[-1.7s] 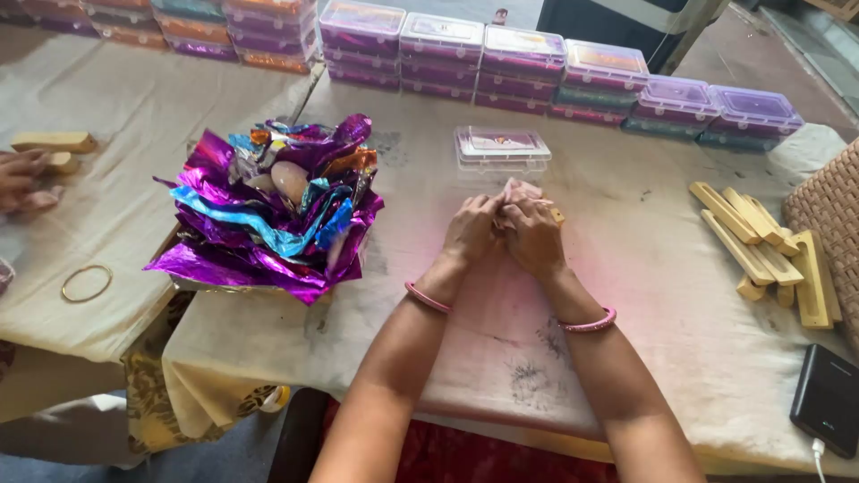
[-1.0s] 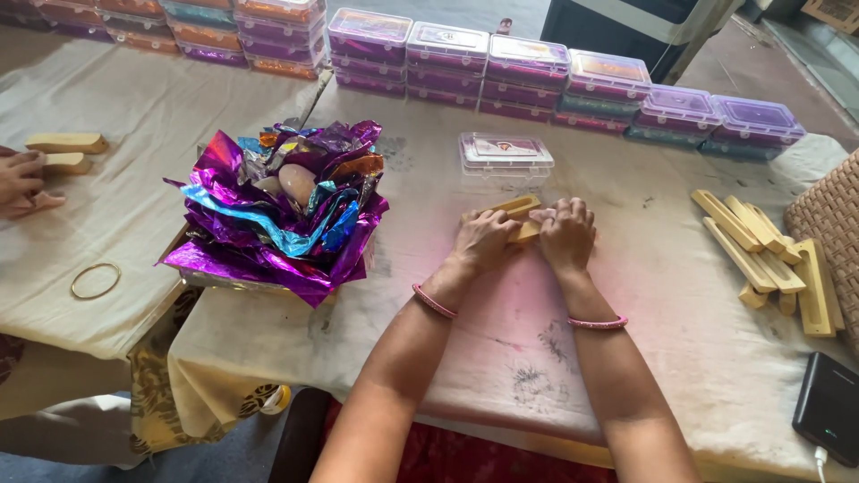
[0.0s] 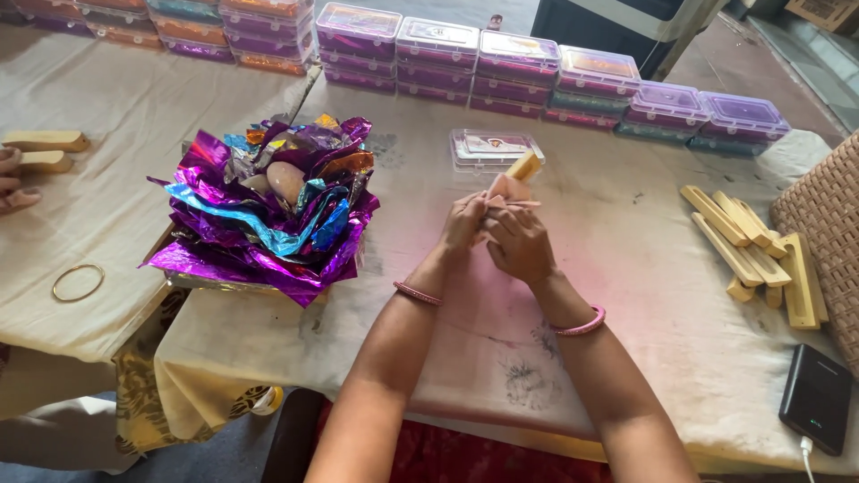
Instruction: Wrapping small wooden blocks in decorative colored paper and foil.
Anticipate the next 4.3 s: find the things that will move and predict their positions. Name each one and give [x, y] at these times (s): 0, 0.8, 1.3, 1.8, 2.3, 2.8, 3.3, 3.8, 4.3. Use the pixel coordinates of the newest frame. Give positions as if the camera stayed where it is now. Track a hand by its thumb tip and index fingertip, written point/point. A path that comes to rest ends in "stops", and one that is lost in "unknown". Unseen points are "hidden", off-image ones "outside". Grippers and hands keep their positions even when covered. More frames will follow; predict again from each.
pink wiping cloth: [510, 192] [520, 196] [514, 181] [483, 203] [509, 196] [502, 197] [528, 171] [557, 174] [523, 167]
small wooden block: [513, 177] [499, 231] [535, 220] stops
small wooden block: [500, 203] [500, 203] [471, 181] [479, 179] [512, 175] [508, 182] [503, 194] [511, 208] [481, 219]
left hand: [483, 197]/[502, 193] [484, 218]/[476, 195] [469, 180]/[453, 161] [463, 187]/[476, 169] [483, 194]/[497, 179] [482, 198]/[498, 185] [485, 196]/[496, 192] [502, 203]/[511, 208] [477, 186]/[490, 209]
right hand: [490, 234]/[483, 221] [507, 217]/[511, 209] [497, 218]/[496, 197] [471, 256]/[467, 224] [482, 238]/[483, 220] [485, 244]/[481, 228] [522, 215]/[519, 186] [522, 200]/[554, 165] [491, 219]/[492, 187]

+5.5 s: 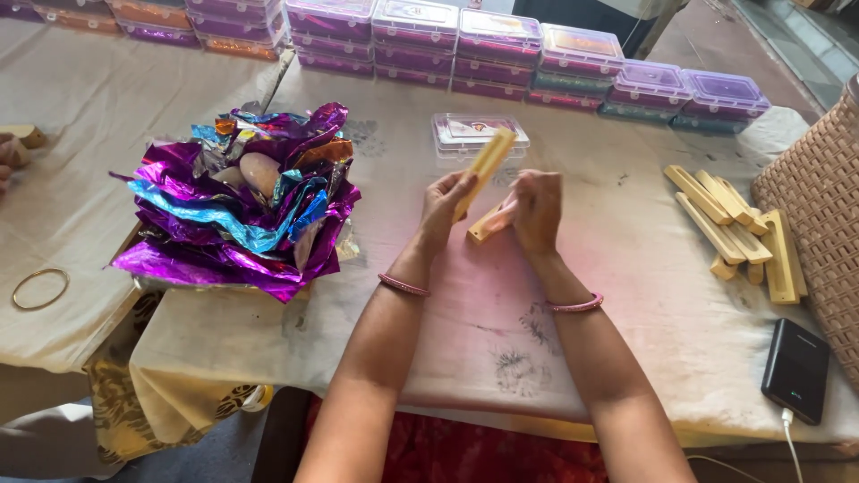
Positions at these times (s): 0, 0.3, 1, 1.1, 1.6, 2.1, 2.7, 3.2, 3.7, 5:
pink wiping cloth: [507, 209] [507, 202] [505, 183] [505, 186] [521, 182] [523, 177] [534, 177] [480, 196] [491, 187] [532, 182]
small wooden block: [491, 221] [487, 239] [485, 218] [484, 219] [485, 203] [483, 205] [482, 208] [499, 207] [502, 207] [511, 201]
small wooden block: [482, 172] [462, 163] [484, 179] [486, 179] [485, 195] [482, 197] [484, 198] [502, 196] [505, 197] [512, 194]
left hand: [472, 178]/[478, 177] [460, 172]/[459, 162] [489, 196]/[478, 165] [498, 209]/[478, 163] [475, 216]/[476, 184] [474, 221]/[457, 185] [473, 224]/[463, 170] [474, 219]/[470, 159] [477, 231]/[469, 159] [495, 215]/[503, 182]
right hand: [521, 181]/[520, 178] [479, 214]/[501, 206] [492, 200]/[495, 191] [494, 195]/[496, 190] [516, 181]/[526, 166] [511, 192]/[523, 166] [511, 191]/[522, 175] [469, 203]/[470, 186] [474, 202]/[475, 181] [551, 173]/[542, 183]

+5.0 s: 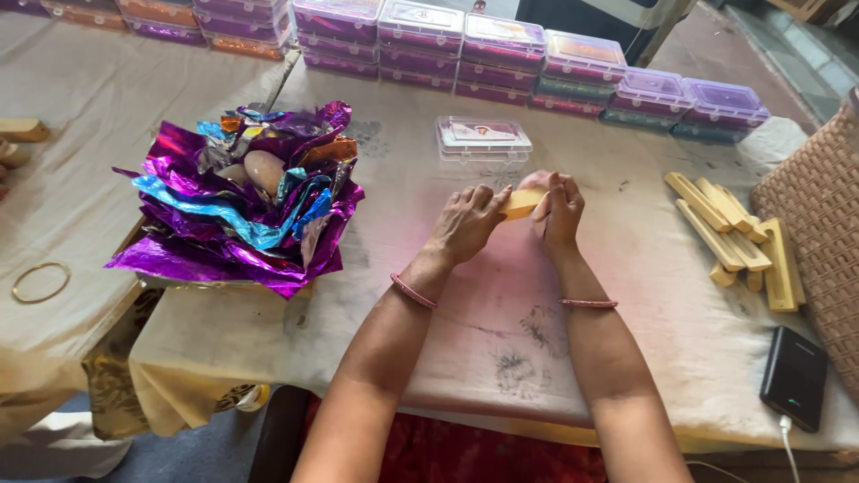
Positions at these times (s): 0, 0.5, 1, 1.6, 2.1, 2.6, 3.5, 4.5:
pink wiping cloth: [538, 185] [559, 216] [568, 153] [544, 160] [529, 176] [570, 184] [519, 205] [558, 196]
small wooden block: [519, 208] [539, 231] [535, 198] [512, 237] [505, 222] [503, 222] [513, 223] [494, 219]
small wooden block: [518, 197] [537, 222] [530, 194] [506, 234] [504, 214] [501, 211] [513, 213] [492, 207]
left hand: [501, 218]/[509, 185] [518, 240]/[535, 211] [523, 198]/[531, 189] [519, 206]/[533, 198] [504, 224]/[502, 194] [498, 240]/[483, 184] [481, 224]/[475, 162] [484, 231]/[471, 163]
right hand: [557, 176]/[548, 186] [555, 182]/[548, 195] [568, 173]/[575, 151] [522, 203]/[518, 185] [508, 195]/[510, 189] [529, 192]/[541, 181] [484, 209]/[486, 200] [516, 193]/[527, 184]

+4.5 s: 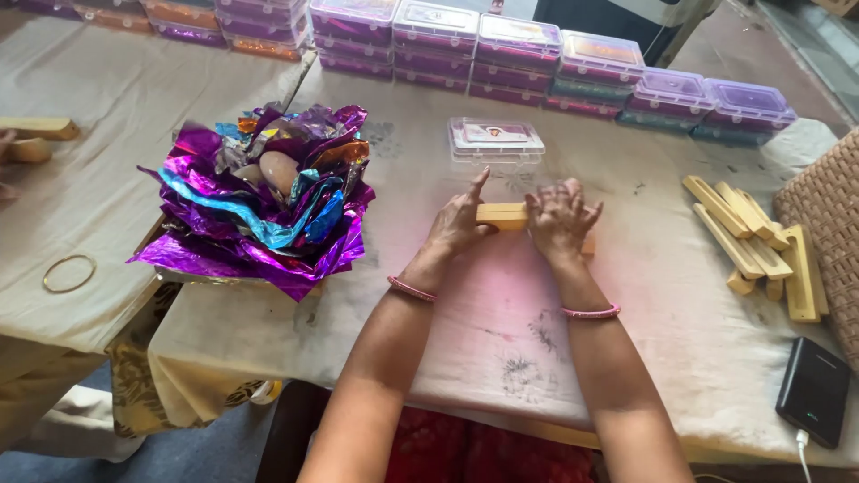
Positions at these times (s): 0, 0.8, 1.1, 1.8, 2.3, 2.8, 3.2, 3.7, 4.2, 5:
pink wiping cloth: [570, 201] [565, 194] [546, 214] [573, 237] [559, 214] [565, 224] [486, 241] [559, 197] [480, 221] [558, 202]
small wooden block: [505, 221] [503, 222] [508, 224] [518, 229] [534, 215] [552, 208] [489, 154] [535, 232] [468, 173] [519, 221]
small wooden block: [503, 209] [502, 211] [507, 212] [518, 216] [533, 203] [549, 197] [480, 153] [529, 226] [461, 171] [518, 208]
left hand: [495, 233]/[484, 166] [495, 234]/[485, 169] [486, 221]/[492, 166] [513, 235]/[507, 200] [514, 224]/[517, 185] [522, 226]/[537, 185] [471, 179]/[482, 165] [530, 230]/[545, 209] [464, 174]/[450, 149] [503, 231]/[493, 201]
right hand: [529, 196]/[540, 188] [529, 197]/[546, 182] [486, 213]/[489, 191] [539, 198]/[544, 205] [574, 176]/[560, 189] [579, 181]/[546, 185] [490, 208]/[492, 174] [597, 187]/[570, 178] [477, 212]/[490, 180] [579, 190]/[570, 194]

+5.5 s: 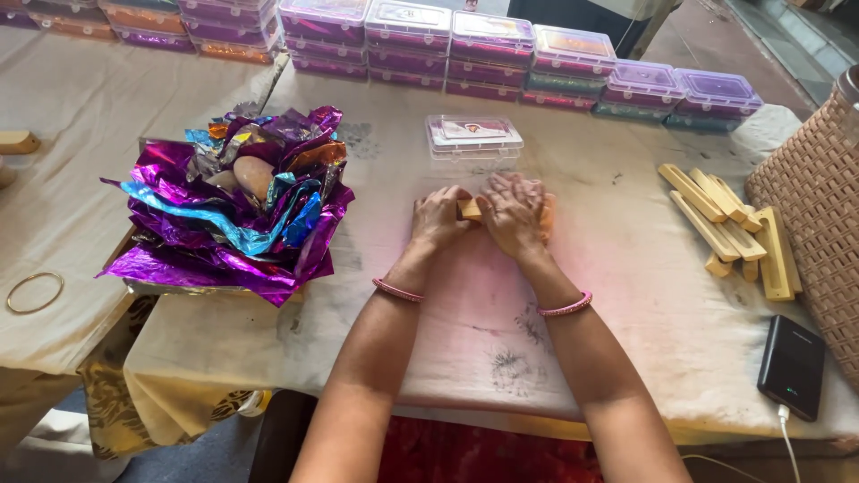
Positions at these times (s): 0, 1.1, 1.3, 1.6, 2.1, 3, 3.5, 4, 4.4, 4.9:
pink wiping cloth: [523, 195] [468, 208] [480, 206] [513, 197] [497, 201] [528, 196] [542, 224] [567, 237] [531, 213] [521, 183]
small wooden block: [475, 213] [519, 218] [507, 216] [489, 217] [479, 215] [491, 214] [521, 211] [493, 212] [492, 182] [492, 204]
small wooden block: [474, 204] [517, 206] [507, 206] [488, 206] [476, 204] [490, 204] [521, 200] [492, 203] [486, 177] [485, 199]
left hand: [476, 222]/[467, 197] [470, 220]/[467, 195] [463, 221]/[464, 195] [480, 228]/[468, 199] [472, 225]/[468, 188] [476, 228]/[464, 174] [459, 217]/[461, 172] [488, 224]/[484, 188] [481, 182]/[486, 170] [485, 190]/[501, 178]
right hand: [480, 201]/[486, 186] [463, 201]/[455, 195] [480, 200]/[488, 191] [512, 187]/[531, 183] [498, 194]/[507, 189] [537, 190]/[546, 185] [464, 209]/[462, 188] [512, 191]/[519, 186] [500, 173]/[509, 150] [486, 188]/[506, 150]

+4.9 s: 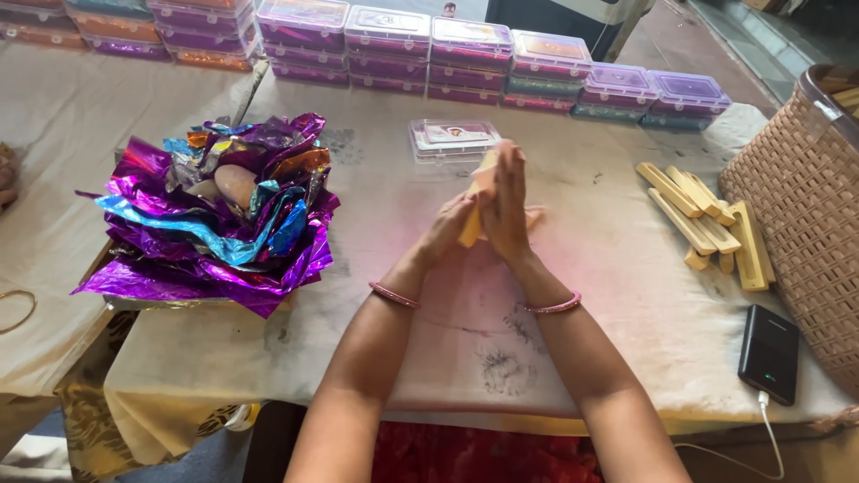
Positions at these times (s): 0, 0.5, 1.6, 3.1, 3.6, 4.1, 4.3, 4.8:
pink wiping cloth: [507, 188] [456, 200] [504, 225] [516, 231] [526, 196] [538, 227] [502, 210] [537, 194]
small wooden block: [479, 208] [428, 169] [473, 209] [512, 216] [481, 221] [468, 224] [479, 223] [505, 209]
small wooden block: [472, 204] [417, 173] [472, 200] [509, 206] [478, 210] [465, 213] [478, 213] [502, 198]
left hand: [472, 195]/[488, 182] [423, 178]/[422, 165] [464, 226]/[452, 198] [451, 222]/[438, 165] [467, 237]/[441, 169] [467, 239]/[452, 179] [474, 236]/[464, 202] [494, 223]/[483, 191]
right hand: [473, 193]/[492, 155] [446, 220]/[447, 199] [499, 199]/[500, 188] [450, 217]/[445, 200] [542, 185]/[538, 181] [484, 203]/[487, 191] [502, 200]/[509, 189] [552, 178]/[542, 179]

